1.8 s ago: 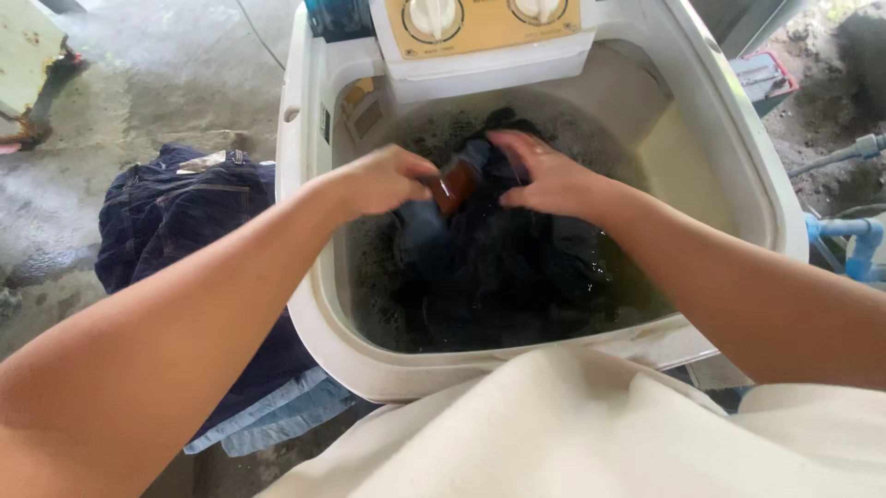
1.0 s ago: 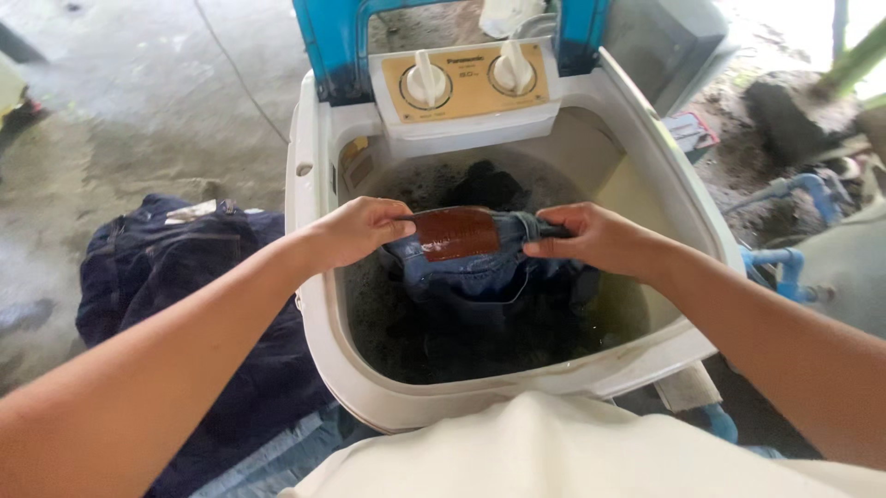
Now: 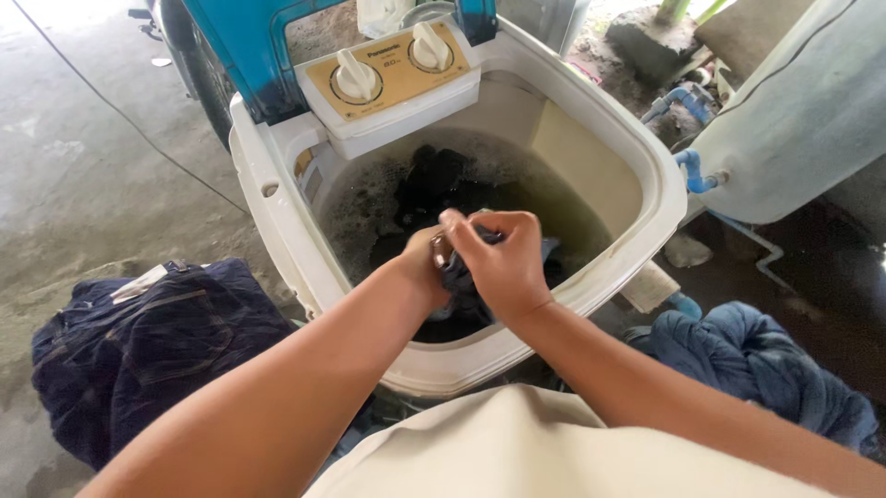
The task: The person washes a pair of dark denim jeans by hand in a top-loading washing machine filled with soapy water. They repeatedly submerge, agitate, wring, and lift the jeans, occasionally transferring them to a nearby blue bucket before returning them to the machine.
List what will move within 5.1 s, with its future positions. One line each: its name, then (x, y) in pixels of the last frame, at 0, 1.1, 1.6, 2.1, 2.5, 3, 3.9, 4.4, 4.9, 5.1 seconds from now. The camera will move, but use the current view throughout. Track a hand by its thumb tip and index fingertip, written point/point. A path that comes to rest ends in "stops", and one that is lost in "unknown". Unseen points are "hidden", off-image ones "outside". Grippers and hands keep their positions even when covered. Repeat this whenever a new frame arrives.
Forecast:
wet blue jeans with brown leather patch: (468, 270) (509, 213) (472, 259) (463, 276) (468, 268) (494, 230) (504, 126) (499, 164) (507, 191) (504, 201)
left hand: (466, 219)/(479, 231) (444, 269)/(427, 252) (449, 321)/(431, 316) (445, 351)/(430, 347) (463, 320)/(447, 312) (518, 166)/(485, 192) (423, 79)/(443, 79) (417, 56)/(448, 49) (438, 88)/(465, 84) (424, 101)/(448, 102)
right hand: (449, 219)/(460, 251) (544, 98)/(545, 117) (513, 271)/(514, 251) (517, 288)/(514, 269) (511, 296)/(485, 266) (515, 240)/(493, 214) outside (448, 10)/(460, 35) (483, 15)/(501, 46) (466, 51)/(490, 77)

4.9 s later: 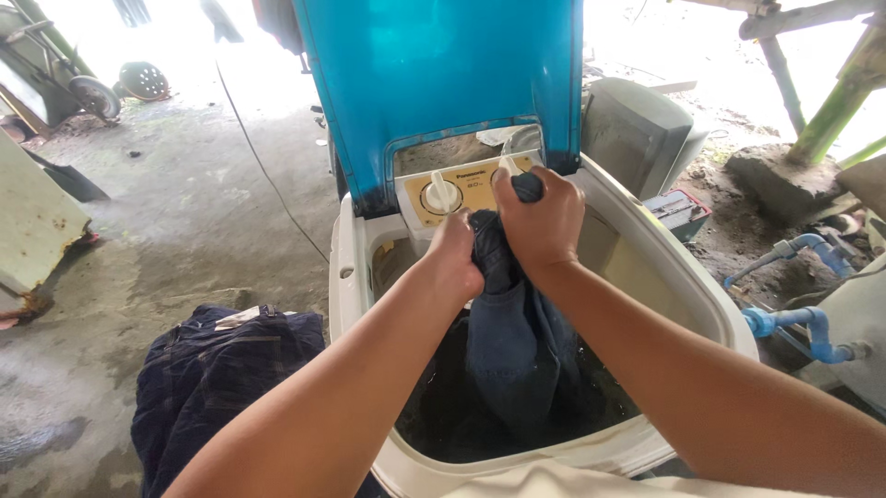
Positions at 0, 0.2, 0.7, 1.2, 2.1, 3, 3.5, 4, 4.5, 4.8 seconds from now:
wet blue jeans with brown leather patch: (512, 318) (507, 328) (494, 332) (515, 337) (472, 335) (475, 338) (496, 304) (554, 310) (525, 363) (520, 353)
left hand: (471, 209)/(497, 210) (458, 217)/(482, 221) (461, 263)/(483, 267) (499, 272)/(522, 274) (442, 392)/(425, 382) (450, 340)/(443, 341) (436, 233)/(443, 237) (504, 269)/(532, 273) (485, 283)/(506, 293) (516, 302)/(534, 320)
right hand: (502, 168)/(520, 192) (477, 198)/(501, 219) (482, 208)/(499, 230) (512, 193)/(526, 218) (482, 372)/(490, 340) (499, 365)/(504, 357) (557, 304)/(578, 315) (560, 212)/(579, 221) (443, 298)/(479, 301) (506, 249)/(524, 266)

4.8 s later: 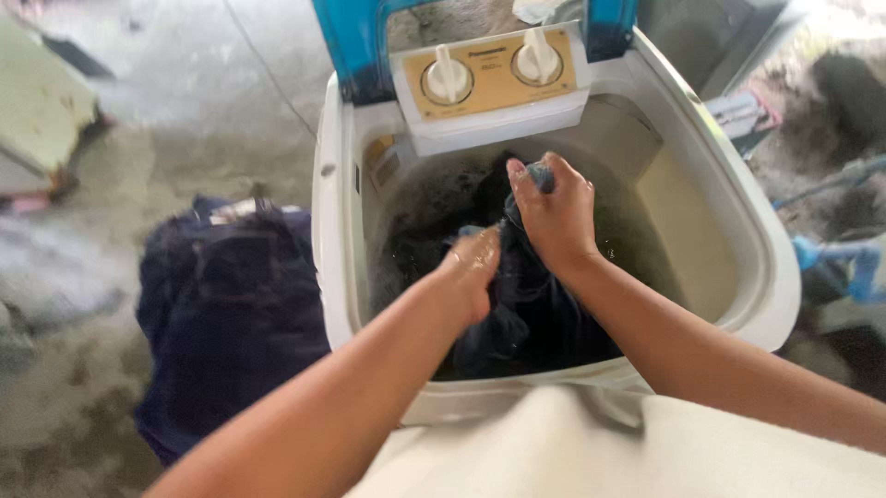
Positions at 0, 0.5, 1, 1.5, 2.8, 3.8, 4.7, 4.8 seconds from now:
wet blue jeans with brown leather patch: (519, 284) (512, 294) (501, 295) (472, 239) (477, 237) (499, 292) (497, 260) (495, 265)
left hand: (520, 226)/(540, 247) (522, 245)/(539, 262) (495, 257)/(514, 266) (461, 254)/(434, 252) (372, 201)/(384, 200) (489, 226)/(507, 235) (447, 255)/(426, 245) (475, 266)/(463, 234)
right hand: (510, 160)/(531, 184) (516, 175)/(533, 199) (528, 173)/(536, 206) (496, 260)/(507, 208) (551, 182)/(556, 181) (488, 180)/(492, 202) (536, 267)/(553, 242) (518, 296)/(534, 260)

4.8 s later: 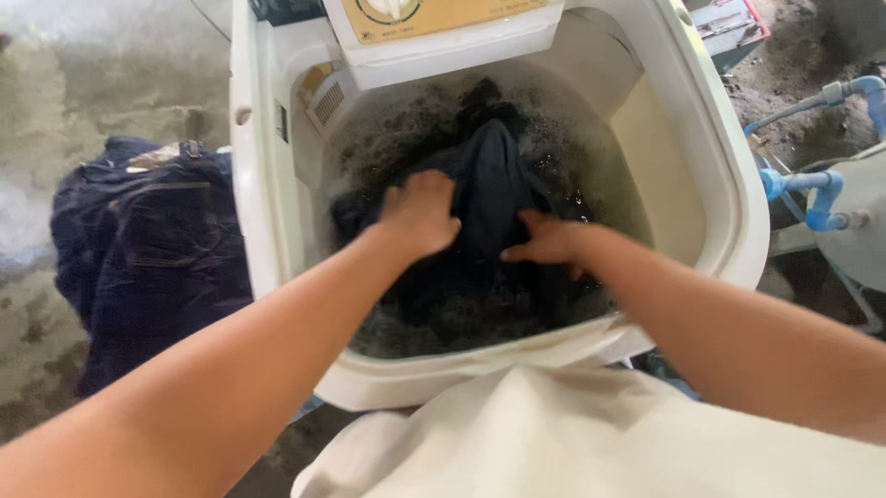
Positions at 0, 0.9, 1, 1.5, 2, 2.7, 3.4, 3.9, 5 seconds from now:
wet blue jeans with brown leather patch: (478, 221) (452, 241) (451, 237) (465, 225) (481, 279) (486, 277) (468, 251) (458, 251) (468, 251)
left hand: (454, 223)/(441, 184) (437, 235)/(430, 233) (449, 212)/(446, 196) (351, 123)/(342, 139) (422, 130)/(494, 132) (456, 207)/(483, 232) (425, 239)/(435, 196) (443, 247)/(436, 219) (450, 195)/(447, 200)
right hand: (502, 258)/(521, 215) (501, 282)/(507, 252) (488, 276)/(493, 247) (544, 214)/(542, 179) (447, 114)/(457, 135) (524, 135)/(536, 196) (558, 245)/(558, 235) (503, 231)/(505, 206) (506, 152)/(488, 160)

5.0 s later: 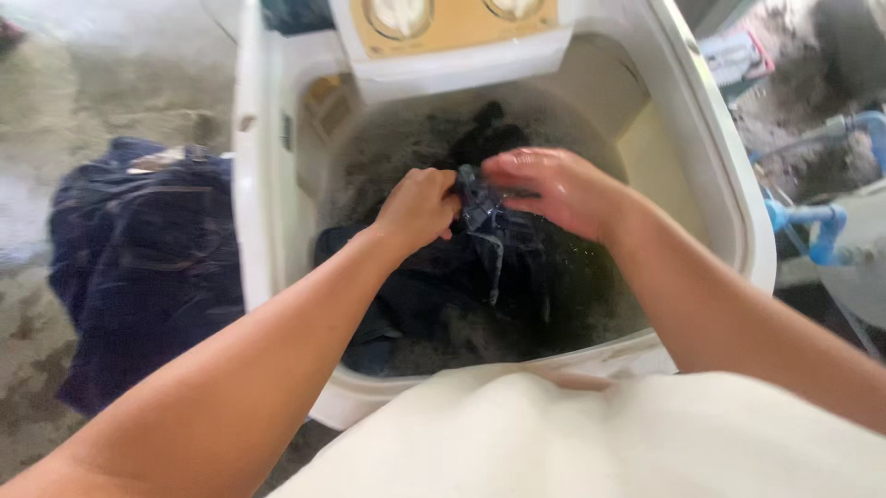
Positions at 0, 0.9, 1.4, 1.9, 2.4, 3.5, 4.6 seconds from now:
wet blue jeans with brown leather patch: (471, 256) (394, 248) (468, 257) (496, 249) (487, 259) (490, 255) (460, 268)
left hand: (454, 200)/(451, 205) (305, 192)/(318, 184) (347, 205)/(369, 199) (378, 203)/(396, 188) (391, 235)/(385, 210) (377, 181)/(364, 192) (445, 247)/(423, 226)
right hand: (510, 158)/(492, 166) (451, 261)/(468, 242) (591, 203)/(593, 192) (647, 198)/(641, 210) (608, 194)/(595, 193) (656, 212)/(651, 215) (503, 251)/(538, 237)

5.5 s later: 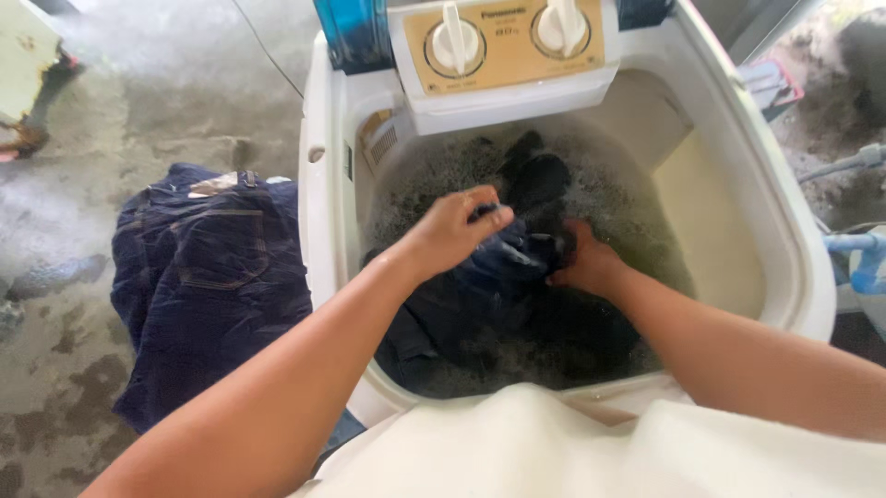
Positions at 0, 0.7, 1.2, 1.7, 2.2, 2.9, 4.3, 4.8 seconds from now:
wet blue jeans with brown leather patch: (496, 270) (520, 191) (518, 196) (505, 235) (535, 214) (520, 230) (499, 288) (519, 299)
left hand: (506, 215)/(493, 201) (479, 102)/(516, 110) (504, 141)/(524, 162) (530, 169)/(534, 195) (505, 155)/(484, 153) (515, 270)/(479, 257) (503, 173)/(539, 181) (522, 219)/(542, 227)
right hand: (547, 286)/(561, 231) (628, 39)/(549, 46) (582, 86)/(573, 118) (537, 156)/(540, 176) (656, 131)/(652, 158) (512, 264)/(522, 232) (491, 158)/(496, 151) (510, 198)/(525, 198)

